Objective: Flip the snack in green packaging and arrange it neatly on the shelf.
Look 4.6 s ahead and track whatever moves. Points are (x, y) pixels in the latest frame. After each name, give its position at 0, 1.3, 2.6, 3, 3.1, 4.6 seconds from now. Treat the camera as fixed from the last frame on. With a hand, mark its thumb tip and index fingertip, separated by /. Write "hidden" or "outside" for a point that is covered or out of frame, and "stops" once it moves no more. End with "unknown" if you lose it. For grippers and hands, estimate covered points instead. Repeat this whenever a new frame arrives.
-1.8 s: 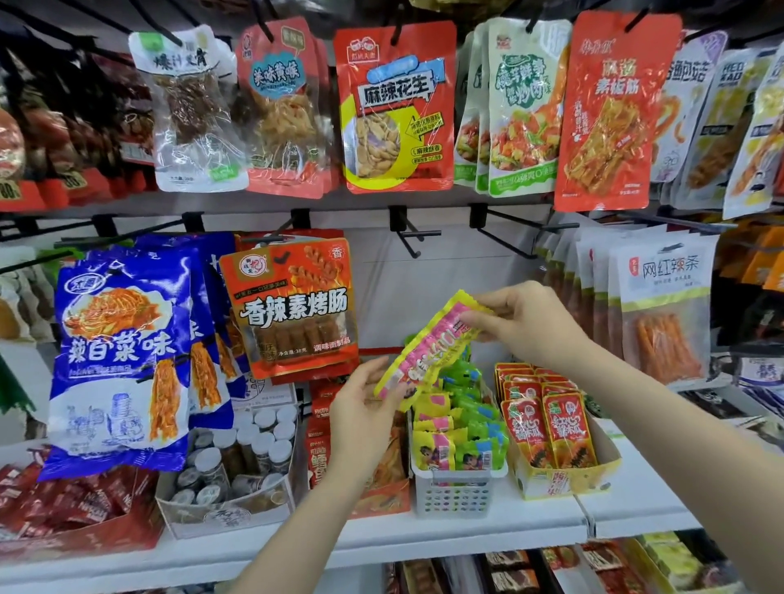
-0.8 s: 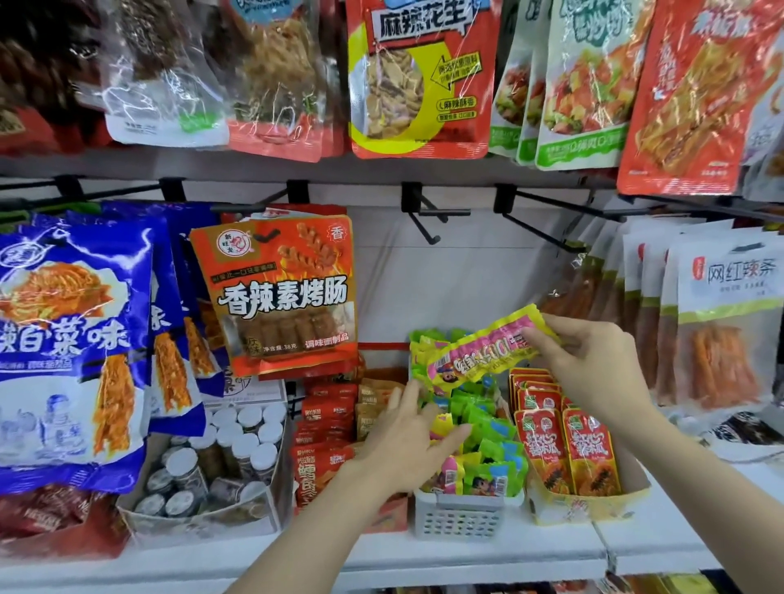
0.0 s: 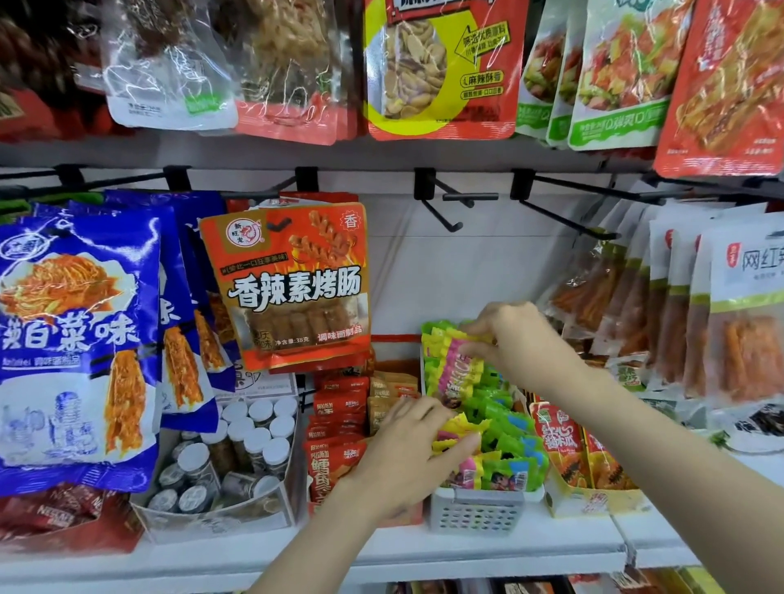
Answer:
yellow and pink sausage snack packet: (458, 370) (449, 396) hidden hidden hidden hidden
yellow and pink sausage snack packet: hidden hidden (474, 379) (501, 382) (492, 388) (543, 322)
left hand: (474, 435)/(456, 411) (473, 433)/(453, 405) (388, 404)/(457, 425) (469, 471)/(472, 423) (461, 462)/(454, 417) (421, 395)/(417, 371)
right hand: (457, 347)/(460, 338) (451, 379)/(455, 375) (526, 294)/(523, 294) (529, 300)/(505, 301) (546, 292)/(499, 308) (558, 307)/(574, 332)

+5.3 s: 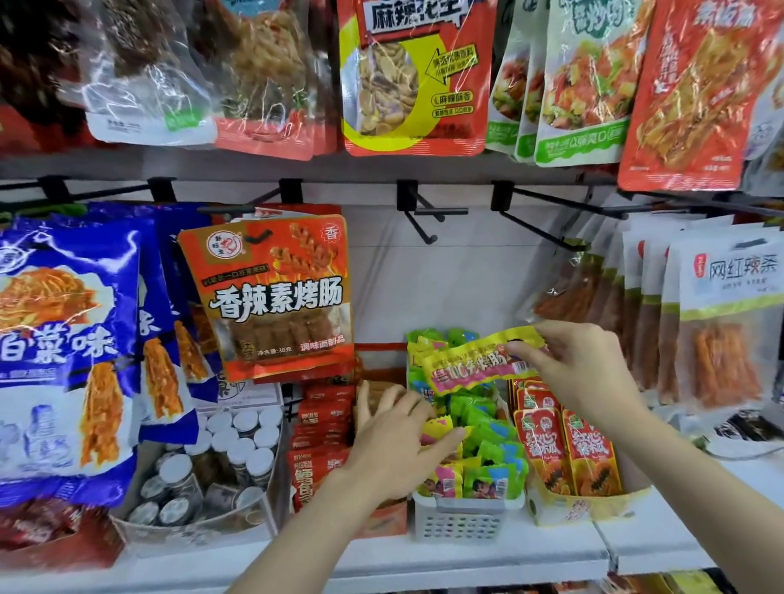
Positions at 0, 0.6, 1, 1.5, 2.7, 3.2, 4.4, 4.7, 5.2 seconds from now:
yellow and pink sausage snack packet: (483, 360) (437, 381) (429, 397) (432, 400) hidden hidden hidden hidden hidden
green and blue sausage snack packet: hidden hidden hidden hidden (472, 362) (462, 374) (467, 375) (469, 370) (453, 391)
left hand: (461, 430)/(436, 415) (451, 433)/(436, 410) (450, 434)/(438, 409) (454, 427)/(431, 400) (435, 429)/(438, 420) (386, 430)/(404, 444) (433, 470)/(422, 415) (392, 408)/(467, 426) (404, 433)/(397, 397)
right hand: (506, 342)/(523, 358) (443, 385)/(436, 354) (436, 388)/(429, 390) (442, 378)/(431, 372) (520, 293)/(520, 287) (518, 305)/(519, 302) (508, 312)/(485, 310) (512, 306)/(490, 297) (501, 339)/(490, 327)

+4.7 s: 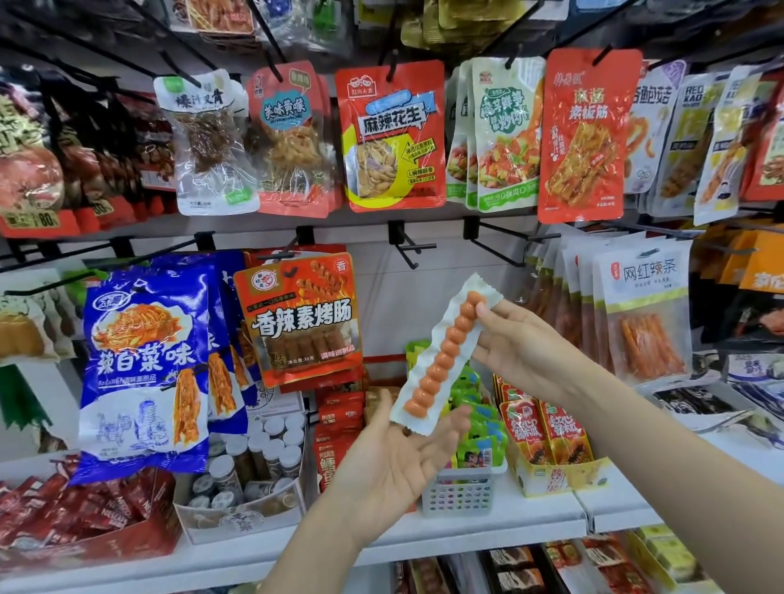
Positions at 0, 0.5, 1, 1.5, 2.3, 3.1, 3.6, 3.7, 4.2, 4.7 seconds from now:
green and blue sausage snack packet: (446, 354) (439, 375) (469, 324) (485, 336) (481, 337) (482, 334) (438, 364) (429, 373) (422, 387) hidden
left hand: (394, 384)/(448, 394) (405, 408)/(398, 383) (394, 384)/(400, 377) (452, 412)/(433, 405) (452, 408)/(437, 376) (456, 403)/(435, 388) (450, 412)/(430, 410) (452, 412)/(432, 410) (444, 403)/(428, 393) (445, 412)/(427, 389)
right hand: (471, 307)/(457, 303) (471, 334)/(463, 326) (495, 314)/(498, 300) (502, 329)/(509, 315) (502, 328)/(510, 313) (501, 327)/(512, 313) (452, 352)/(456, 338) (438, 360)/(436, 346) (427, 385)/(427, 371) (420, 371)/(422, 366)

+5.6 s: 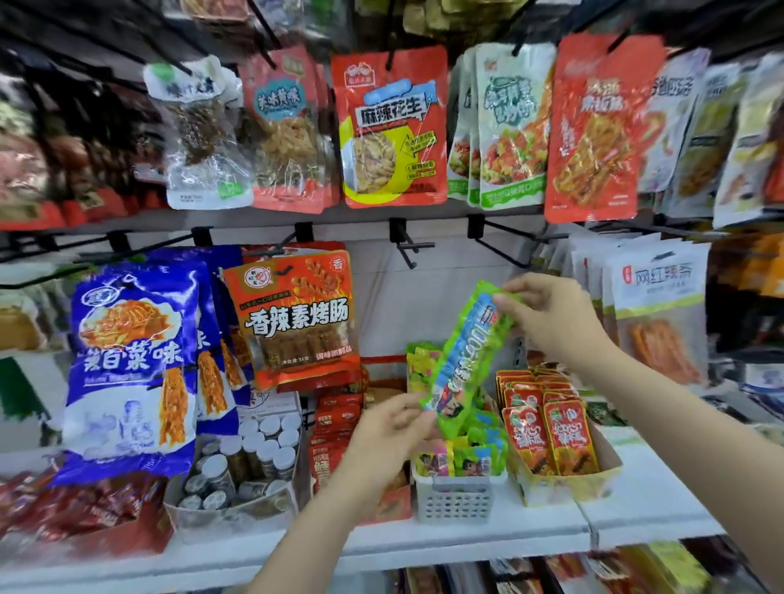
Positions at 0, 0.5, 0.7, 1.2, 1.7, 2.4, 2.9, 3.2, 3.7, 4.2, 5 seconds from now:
green and blue sausage snack packet: (467, 358) (453, 372) (447, 348) (437, 345) (441, 347) (430, 376) (478, 320) (465, 324) (427, 368) (418, 384) hidden
left hand: (432, 415)/(428, 398) (399, 415)/(383, 435) (400, 403)/(408, 414) (389, 397)/(390, 398) (393, 409)/(380, 390) (413, 407)/(406, 382) (430, 387)/(416, 364) (446, 389)/(429, 377) (443, 397)/(432, 390) (440, 399)/(430, 390) (441, 398)/(425, 383)
right hand: (492, 298)/(497, 296) (499, 313)/(496, 312) (475, 307)/(481, 300) (472, 318)/(470, 282) (479, 322)/(478, 284) (462, 338)/(455, 336) (499, 309)/(495, 308) (485, 314)/(486, 325) (434, 359)/(446, 367) (425, 380)/(421, 385) (489, 303)/(493, 309)

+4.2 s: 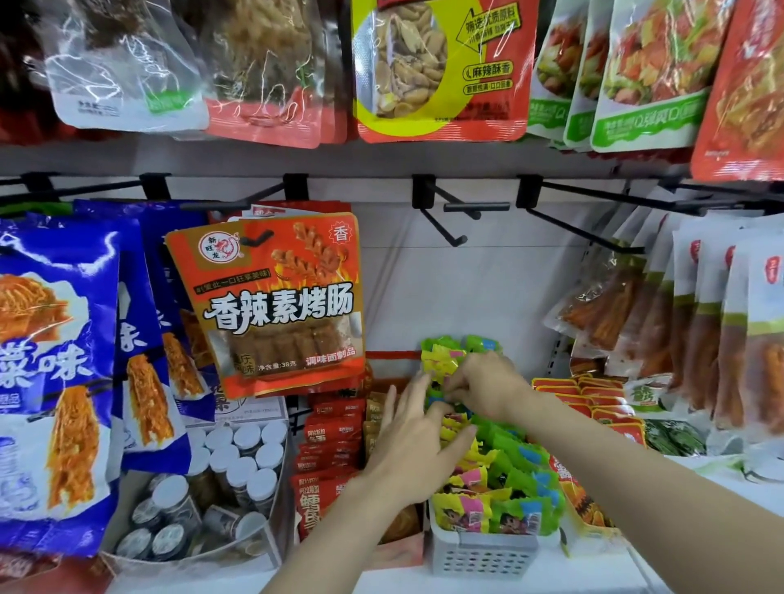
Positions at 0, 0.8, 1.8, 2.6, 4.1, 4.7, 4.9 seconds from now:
yellow and pink sausage snack packet: hidden (512, 336) (507, 400) (511, 425) (529, 326) (491, 343) (477, 356)
left hand: (470, 422)/(454, 404) (472, 421)/(447, 394) (439, 478)/(420, 501) (490, 563)/(474, 459) (446, 405)/(432, 379) (468, 422)/(448, 390) (465, 428)/(450, 397)
right hand: (448, 391)/(442, 396) (551, 300)/(557, 309) (572, 317)/(561, 320) (547, 357)/(540, 300) (581, 306)/(575, 294) (532, 317)/(530, 320) (507, 326)/(504, 329)

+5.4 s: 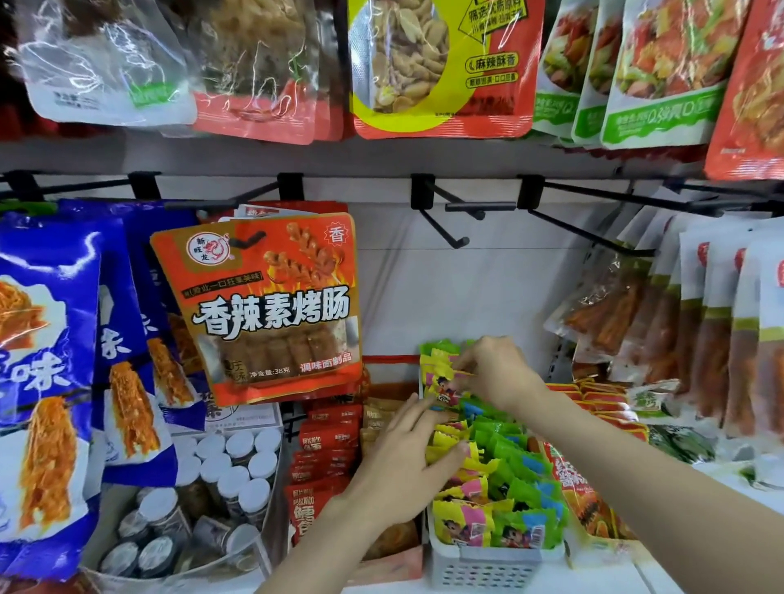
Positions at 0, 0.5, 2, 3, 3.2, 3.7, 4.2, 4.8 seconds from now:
yellow and pink sausage snack packet: hidden hidden (520, 436) (500, 445) (499, 442) (532, 427) (480, 407) (503, 333)
left hand: (464, 441)/(452, 409) (471, 438)/(447, 425) (455, 520)/(444, 543) outside/(443, 488) outside/(442, 483) (477, 542)/(498, 503) (423, 474)/(415, 417) (476, 401)/(451, 362)
right hand: (446, 384)/(450, 367) (446, 381)/(439, 384) (574, 332)/(587, 338) (566, 351)/(555, 301) (568, 348)/(554, 295) (611, 334)/(587, 301) (561, 364)/(550, 306) (533, 317)/(531, 311)

